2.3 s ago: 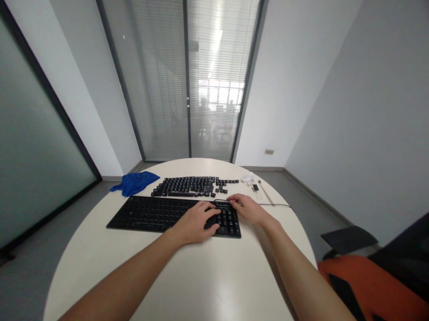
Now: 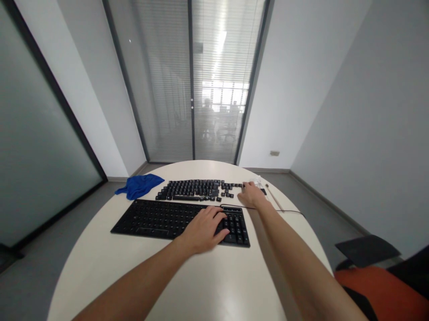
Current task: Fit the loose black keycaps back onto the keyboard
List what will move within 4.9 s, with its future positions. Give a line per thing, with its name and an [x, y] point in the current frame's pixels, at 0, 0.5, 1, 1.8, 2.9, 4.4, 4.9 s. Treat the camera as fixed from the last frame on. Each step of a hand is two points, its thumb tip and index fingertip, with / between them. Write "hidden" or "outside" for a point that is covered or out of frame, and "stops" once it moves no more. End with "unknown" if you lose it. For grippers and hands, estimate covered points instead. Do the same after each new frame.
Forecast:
black keycap: [243, 185] [245, 193] [244, 196] [241, 213] stops
right hand: [241, 193]/[243, 184] [247, 196]/[247, 191] [244, 195]/[244, 197] [238, 214]/[241, 215] [244, 214]/[241, 213] [243, 216]/[240, 214] [240, 210]/[238, 205]

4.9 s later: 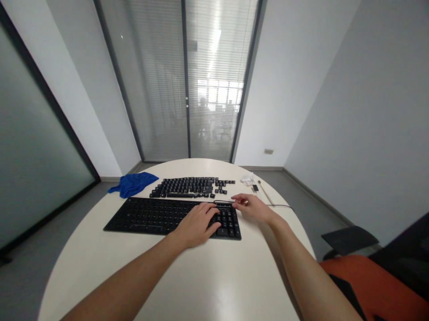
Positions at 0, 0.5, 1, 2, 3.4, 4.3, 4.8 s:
black keycap: [233, 182] [233, 182] [233, 182] [233, 182] [233, 198] [228, 207] [229, 208]
left hand: [219, 224]/[220, 214] [220, 224]/[221, 213] [220, 225]/[221, 213] [219, 225]/[220, 212] [219, 225]/[221, 212] [219, 224]/[220, 212] [223, 227]/[227, 207]
right hand: [233, 205]/[231, 200] [231, 208]/[231, 207] [229, 210]/[231, 207] [235, 192]/[238, 184] [234, 199]/[232, 197] [230, 209]/[227, 208] [230, 204]/[227, 202]

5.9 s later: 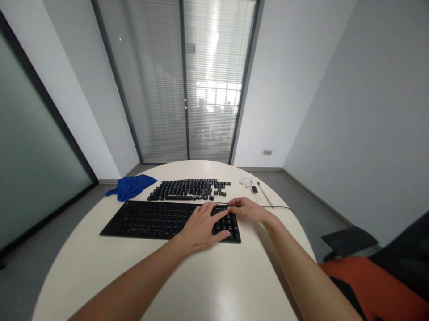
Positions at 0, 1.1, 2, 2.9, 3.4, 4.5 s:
black keycap: [229, 184] [229, 184] [231, 185] [228, 200] [223, 210] [223, 207]
left hand: [228, 233]/[228, 211] [228, 233]/[227, 213] [228, 233]/[228, 212] [222, 224]/[222, 210] stops
right hand: [227, 210]/[226, 210] [236, 196]/[235, 190] [232, 188]/[230, 185] [231, 201]/[228, 200] [223, 209]/[221, 209] [224, 206]/[220, 204]

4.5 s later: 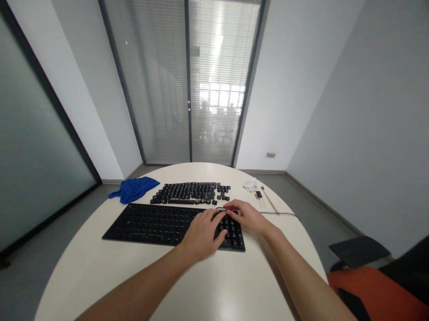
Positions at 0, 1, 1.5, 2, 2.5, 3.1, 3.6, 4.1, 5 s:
black keycap: [229, 187] [229, 187] [229, 187] [229, 187] [229, 187] [235, 195] [227, 204] [222, 213] [220, 215]
right hand: [228, 212]/[223, 209] [231, 219]/[223, 211] [234, 213]/[225, 211] [237, 198]/[235, 191] [234, 192]/[230, 183] [239, 197]/[237, 197] [230, 206]/[228, 203] [225, 216]/[220, 212] [223, 218]/[218, 216]

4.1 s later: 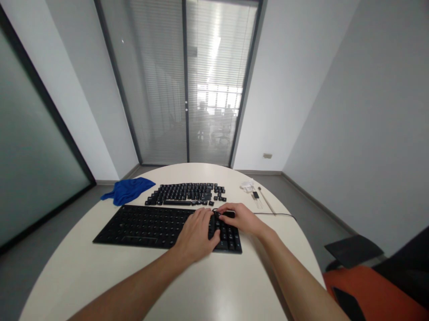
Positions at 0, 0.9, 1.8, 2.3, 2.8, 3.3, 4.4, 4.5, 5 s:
black keycap: [224, 199] [224, 199] [224, 199] [224, 199] [224, 199] [224, 199] [232, 203] stops
left hand: [216, 230]/[217, 217] [215, 230]/[217, 217] [217, 253]/[219, 219] [217, 255]/[219, 218] [221, 252]/[221, 219] [220, 249]/[222, 218] [211, 224]/[217, 216] stops
right hand: [222, 217]/[216, 213] [220, 219]/[215, 217] [222, 214]/[217, 212] [223, 217]/[216, 212] [221, 217]/[217, 211] [228, 210]/[224, 207] [235, 199]/[232, 209] [235, 199]/[234, 209] [234, 202]/[232, 199]

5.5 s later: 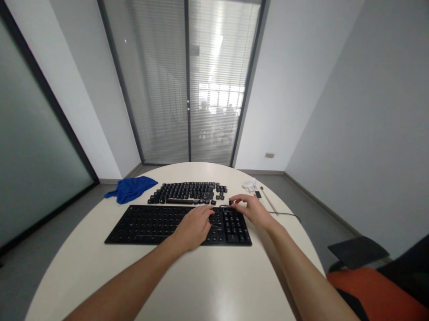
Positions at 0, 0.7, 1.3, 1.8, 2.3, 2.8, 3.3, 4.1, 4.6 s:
black keycap: [231, 202] [221, 235] [221, 236] [222, 239] [221, 239] [221, 239] hidden hidden hidden
left hand: [207, 220]/[216, 215] [206, 222]/[215, 215] [212, 225]/[217, 214] [221, 233]/[219, 212] [221, 234]/[219, 216] [220, 235]/[217, 224] [220, 234]/[215, 223] [220, 231]/[216, 224] [214, 226]/[215, 223]
right hand: [233, 204]/[229, 200] [224, 238]/[220, 234] [223, 241]/[222, 236] [224, 243]/[224, 232] [224, 243]/[225, 233] [225, 241]/[224, 235] [227, 206]/[222, 203] [224, 206]/[220, 203] [227, 206]/[224, 205]

